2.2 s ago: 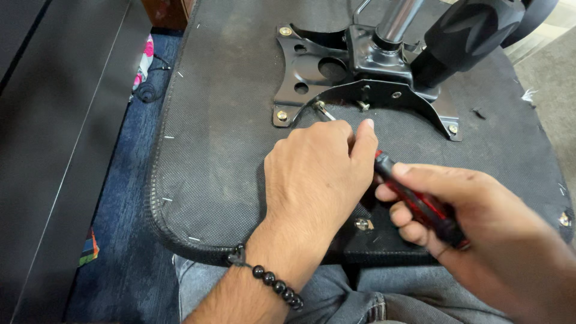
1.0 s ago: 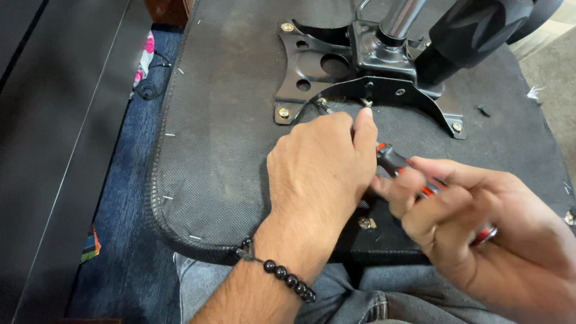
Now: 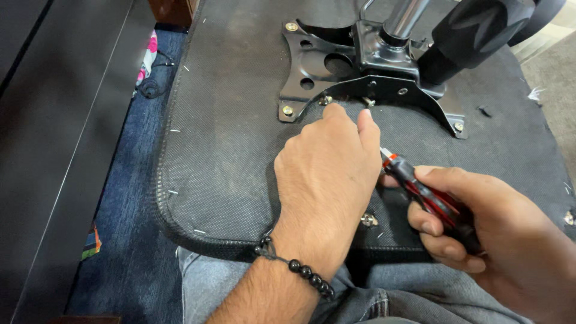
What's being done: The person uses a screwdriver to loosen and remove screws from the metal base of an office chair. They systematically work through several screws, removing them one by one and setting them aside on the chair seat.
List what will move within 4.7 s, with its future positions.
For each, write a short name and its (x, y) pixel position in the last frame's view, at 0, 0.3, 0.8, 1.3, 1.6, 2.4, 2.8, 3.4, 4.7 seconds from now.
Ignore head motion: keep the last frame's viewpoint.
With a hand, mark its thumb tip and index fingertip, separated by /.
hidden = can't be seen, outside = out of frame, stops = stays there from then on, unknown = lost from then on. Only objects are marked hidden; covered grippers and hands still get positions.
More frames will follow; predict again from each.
red and black screwdriver: (407, 177) (404, 167) (400, 165) (399, 164) (401, 165) (404, 171) (402, 174) (398, 176) (410, 159)
left hand: (368, 113)/(341, 136) (366, 115)/(333, 135) (370, 115)/(331, 132) (376, 123)/(325, 114) (378, 124)/(327, 112) (377, 117)/(328, 112) (373, 118)/(326, 113) (374, 118)/(323, 103) (369, 111)/(345, 131)
right hand: (427, 173)/(407, 191) (414, 166)/(410, 194) (398, 178)/(392, 173) (400, 181)/(393, 164) (400, 179)/(393, 164) (417, 167)/(407, 202) (395, 195)/(401, 176) (414, 176)/(399, 190) (423, 157)/(408, 161)

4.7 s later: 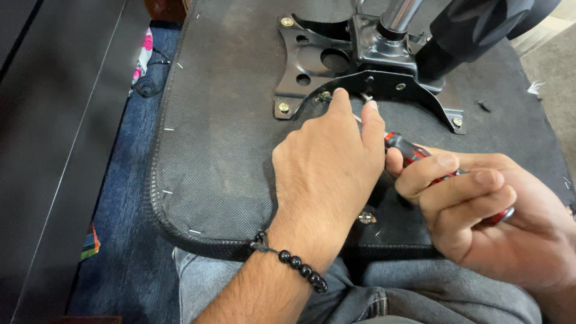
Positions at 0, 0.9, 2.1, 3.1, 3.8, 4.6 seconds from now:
red and black screwdriver: (414, 155) (408, 163) (398, 168) (392, 160) (402, 163) (402, 167)
left hand: (372, 106)/(347, 126) (372, 106)/(351, 125) (362, 107)/(342, 126) (356, 108)/(341, 128) (353, 103)/(338, 125) (351, 103)/(339, 121)
right hand: (427, 153)/(411, 157) (424, 138)/(407, 164) (400, 166)/(383, 186) (397, 180)/(387, 174) (417, 152)/(380, 181) (437, 147)/(405, 155)

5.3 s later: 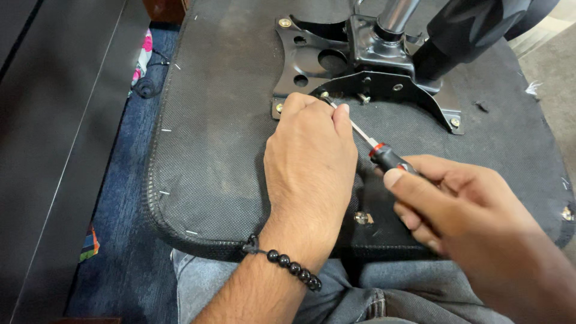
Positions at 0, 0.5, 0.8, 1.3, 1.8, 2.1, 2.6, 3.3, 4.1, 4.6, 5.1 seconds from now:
red and black screwdriver: (392, 162) (412, 151) (407, 156) (403, 149) (404, 156) (399, 148) (406, 149) (399, 160) (401, 147) (418, 142) (408, 144)
left hand: (345, 105)/(333, 123) (351, 110)/(337, 126) (352, 111)/(338, 127) (352, 115)/(339, 131) (354, 114)/(337, 132) (353, 112)/(340, 131) (357, 107)/(340, 134) (357, 111)/(340, 135) (358, 111)/(342, 127) (358, 113)/(344, 130) (360, 109)/(340, 129)
right hand: (394, 180)/(389, 186) (450, 137)/(415, 169) (432, 143)/(384, 162) (403, 171)/(403, 139) (422, 141)/(402, 166) (403, 169)/(395, 146) (426, 129)/(386, 155) (404, 145)/(389, 168) (412, 153)/(404, 167) (468, 128)/(422, 153) (423, 162)/(412, 142)

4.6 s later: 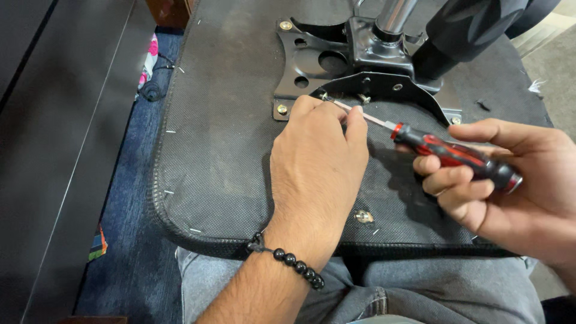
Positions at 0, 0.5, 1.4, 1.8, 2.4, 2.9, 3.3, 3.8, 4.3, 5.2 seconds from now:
red and black screwdriver: (419, 140) (410, 143) (409, 136) (407, 155) (401, 159) (391, 152) (402, 159) (407, 150) (400, 148) (398, 165)
left hand: (359, 112)/(345, 129) (361, 107)/(342, 128) (359, 109)/(343, 142) (358, 107)/(341, 135) (358, 108)/(339, 139) (359, 108)/(341, 137) (360, 110)/(339, 144) (360, 107)/(342, 143) (360, 112)/(342, 137) (354, 109)/(334, 137)
right hand: (470, 126)/(424, 152) (425, 160)/(414, 141) (420, 160)/(413, 130) (425, 138)/(389, 163) (408, 140)/(395, 168) (407, 158)/(398, 160) (415, 140)/(399, 162) (416, 135)/(390, 158) (392, 162)/(396, 142) (427, 148)/(406, 153)

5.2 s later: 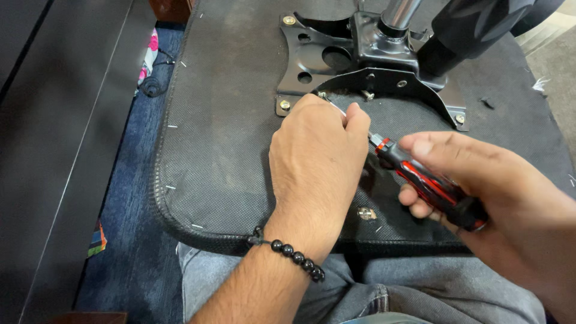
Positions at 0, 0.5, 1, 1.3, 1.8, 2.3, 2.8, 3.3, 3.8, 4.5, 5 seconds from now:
red and black screwdriver: (401, 163) (400, 154) (405, 153) (394, 158) (404, 157) (397, 157) (406, 157) (399, 149) (420, 138) (413, 131) (415, 145)
left hand: (357, 106)/(336, 134) (360, 104)/(343, 132) (363, 103)/(343, 140) (362, 106)/(341, 136) (362, 98)/(342, 135) (363, 105)/(343, 136) (363, 101)/(345, 133) (363, 103)/(344, 132) (367, 100)/(348, 133) (365, 106)/(349, 132) (364, 101)/(346, 137)
right hand: (431, 145)/(409, 150) (429, 161)/(411, 162) (440, 151)/(402, 168) (406, 179)/(402, 176) (432, 159)/(378, 161) (400, 182)/(391, 157) (437, 154)/(378, 165) (415, 171)/(402, 162) (459, 127)/(402, 147) (421, 151)/(414, 128) (436, 131)/(404, 152)

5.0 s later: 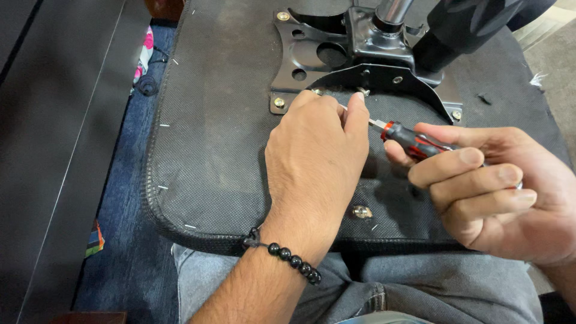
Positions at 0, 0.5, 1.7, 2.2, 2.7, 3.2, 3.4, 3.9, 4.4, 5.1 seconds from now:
red and black screwdriver: (412, 142) (405, 138) (410, 128) (406, 143) (406, 133) (406, 148) (398, 157) (395, 147) (402, 151) (408, 143)
right hand: (433, 128)/(401, 149) (411, 161)/(406, 150) (413, 155)/(405, 121) (425, 126)/(415, 158) (404, 159)/(407, 129) (413, 126)/(394, 161) (416, 139)/(398, 179) (409, 165)/(401, 145) (421, 134)/(394, 161) (421, 121)/(392, 149)

